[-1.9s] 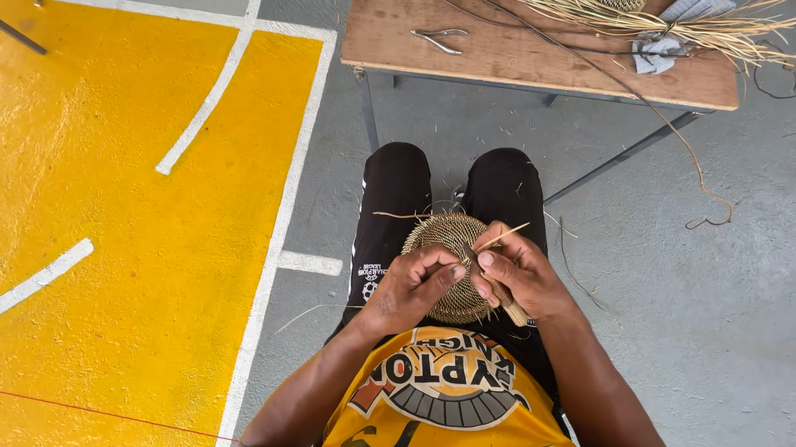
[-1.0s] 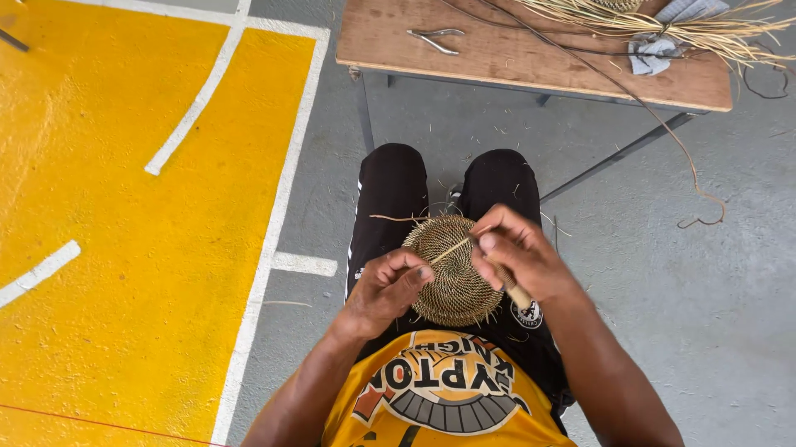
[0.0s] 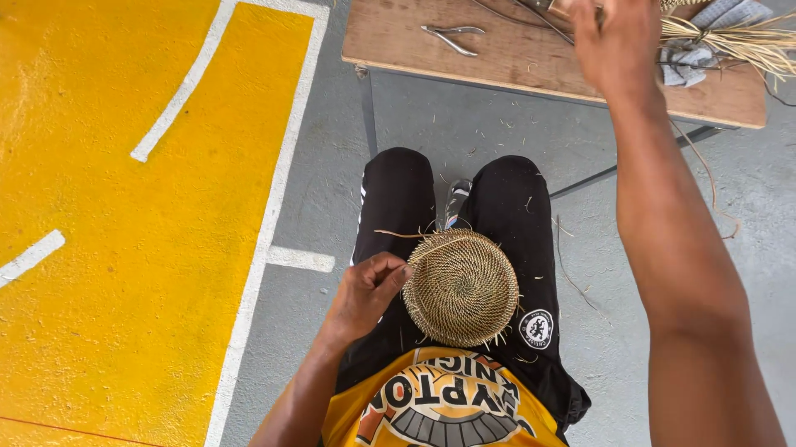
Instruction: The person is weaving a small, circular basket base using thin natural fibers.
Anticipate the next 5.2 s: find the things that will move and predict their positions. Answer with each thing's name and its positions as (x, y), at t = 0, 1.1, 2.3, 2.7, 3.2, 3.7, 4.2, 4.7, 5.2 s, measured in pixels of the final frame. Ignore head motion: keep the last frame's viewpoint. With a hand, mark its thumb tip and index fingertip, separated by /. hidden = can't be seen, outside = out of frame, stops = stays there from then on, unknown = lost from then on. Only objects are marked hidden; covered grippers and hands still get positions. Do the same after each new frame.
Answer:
round woven basket base: (460, 287) (470, 290) (474, 299) (472, 298) (470, 295) (467, 294) (463, 293) (455, 285) (457, 286)
thin pale weaving fiber strand: (435, 248) (506, 154) (514, 163) (504, 163) (487, 163) (473, 172) (466, 184) (459, 242) (444, 279)
left hand: (407, 268)/(408, 274) (451, 254)/(454, 239) (470, 268)/(470, 256) (465, 268)/(473, 256) (458, 261)/(472, 248) (465, 257)/(458, 249) (455, 255)/(458, 242) (444, 243)/(441, 241) (443, 247)/(440, 239)

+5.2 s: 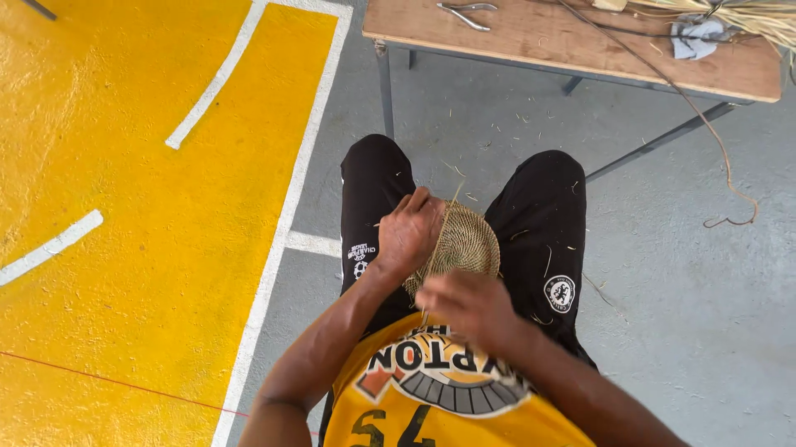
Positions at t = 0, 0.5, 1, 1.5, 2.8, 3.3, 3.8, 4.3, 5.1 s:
round woven basket base: (453, 252) (457, 261) (461, 260) (465, 264) (463, 264) (455, 261) (451, 265) (458, 259) (460, 261)
thin pale weaving fiber strand: (439, 242) (458, 215) (485, 166) (491, 171) (493, 161) (477, 190) (463, 208) (450, 249) (422, 235)
left hand: (441, 219)/(437, 212) (444, 219)/(446, 211) (455, 232)/(459, 219) (456, 238)/(461, 221) (451, 236)/(450, 222) (449, 225)/(450, 217) (445, 240)/(444, 222) (445, 225)/(439, 221) (450, 226)/(446, 221)
right hand: (445, 277)/(437, 279) (436, 337)/(434, 340) (489, 219)/(484, 203) (486, 212)/(484, 205) (464, 222)/(465, 218) (459, 242)/(458, 238) (452, 258)/(446, 251) (441, 302)/(438, 264) (452, 288)/(446, 281)

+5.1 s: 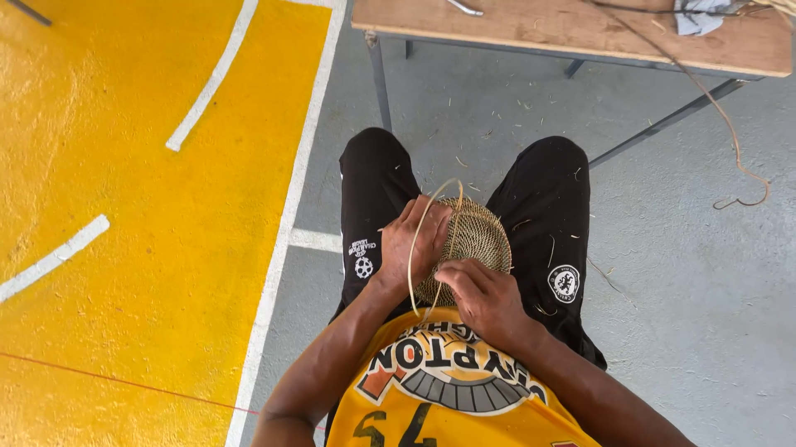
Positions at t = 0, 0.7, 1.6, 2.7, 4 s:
thin pale weaving fiber strand: (420, 223) (452, 237) (468, 126) (464, 199) (473, 214)
left hand: (449, 214)/(445, 208) (437, 217)/(443, 203) (440, 211)/(447, 190) (440, 218)/(442, 197) (446, 224)/(445, 213)
right hand: (452, 277)/(445, 270) (457, 235)/(462, 219) (455, 213)/(459, 209) (436, 237)/(442, 207) (462, 207)/(463, 196)

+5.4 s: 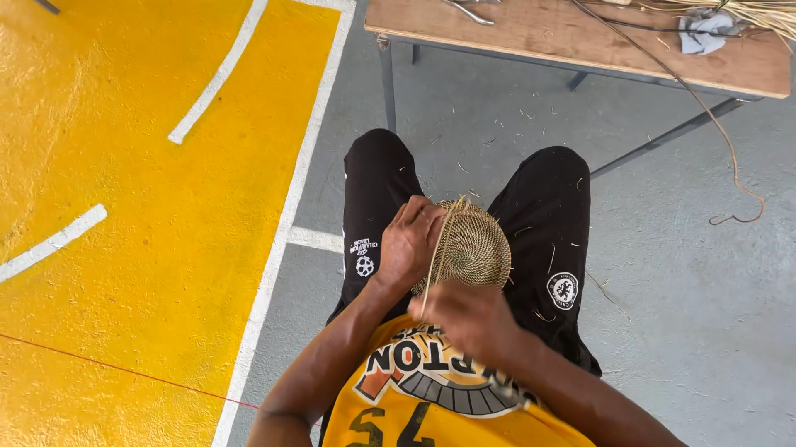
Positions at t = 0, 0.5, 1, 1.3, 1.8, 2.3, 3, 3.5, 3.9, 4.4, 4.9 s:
thin pale weaving fiber strand: (438, 251) (401, 232) (512, 195) (545, 258) (534, 265) (510, 264) (512, 260) (522, 248) (511, 245) (508, 246) (521, 253)
left hand: (442, 217)/(439, 212) (445, 216)/(440, 215) (456, 208)/(452, 203) (467, 222)/(465, 213) (452, 226)/(438, 217) (474, 225)/(454, 215) (430, 222)/(440, 212) (420, 222)/(446, 209) (425, 219)/(446, 206) (444, 221)/(442, 203) (454, 219)/(432, 214)
right hand: (432, 290)/(427, 287) (434, 288)/(418, 283) (478, 249)/(477, 226) (488, 224)/(491, 210) (489, 227)/(499, 221) (490, 228)/(494, 219) (491, 230)/(492, 219) (490, 233)/(478, 215) (491, 231)/(479, 215) (487, 233)/(478, 216) (489, 226)/(500, 214)

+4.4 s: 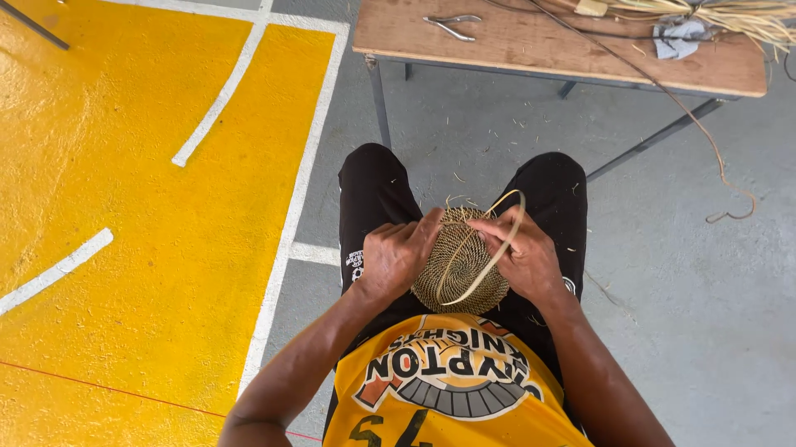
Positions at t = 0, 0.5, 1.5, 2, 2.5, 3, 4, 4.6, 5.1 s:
round woven basket base: (459, 261) (459, 259) (459, 254) (457, 256) (455, 255) (454, 250) (454, 235) (461, 253) (463, 257)
thin pale weaving fiber strand: (502, 251) (516, 257) (497, 240) (491, 228) (528, 117) (559, 104) (489, 127) (441, 242) (487, 250)
left hand: (438, 229)/(435, 210) (446, 226)/(425, 222) (442, 222)/(432, 215) (447, 224)/(446, 215) (447, 224)/(441, 220) (440, 213)/(434, 206) (437, 196)/(433, 185) (446, 241)/(450, 208) (445, 234)/(458, 217)
right hand: (482, 239)/(471, 222) (482, 231)/(492, 219) (477, 223)/(484, 218) (478, 230)/(484, 213) (476, 221)/(475, 219) (462, 222)/(468, 219) (445, 222)/(442, 216) (469, 199)/(470, 184) (477, 209)/(475, 201)

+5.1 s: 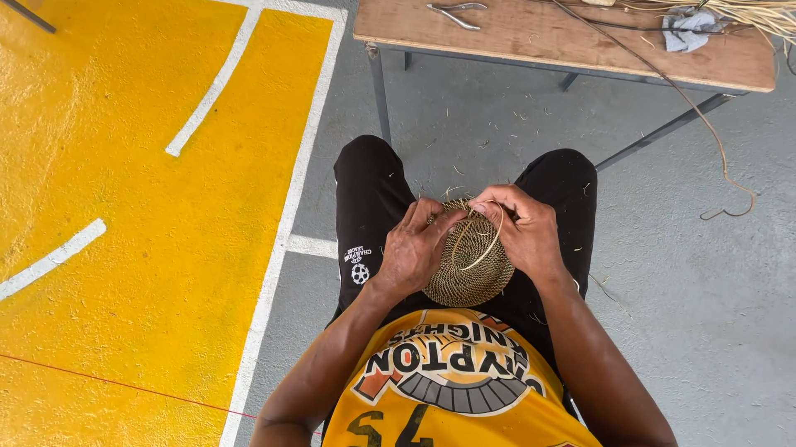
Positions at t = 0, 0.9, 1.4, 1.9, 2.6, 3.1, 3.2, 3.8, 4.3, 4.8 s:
thin pale weaving fiber strand: (490, 246) (494, 235) (497, 240) (497, 238) (485, 209) (482, 204) (482, 204) (470, 178) (467, 166) (446, 194)
left hand: (448, 230)/(462, 213) (451, 228)/(463, 213) (448, 233)/(468, 213) (448, 232)/(468, 214) (456, 224)/(457, 213) (456, 219)/(456, 212) (455, 217)/(455, 210) (449, 213)/(452, 206) (442, 214)/(445, 206) (443, 210)/(440, 204)
right hand: (481, 204)/(479, 197) (481, 199)/(482, 194) (481, 205)/(481, 199) (480, 206)/(481, 199) (473, 208)/(469, 203) (467, 207)/(465, 205) (467, 206)/(465, 205) (506, 193)/(509, 181) (457, 233)/(452, 230) (434, 261)/(436, 246)

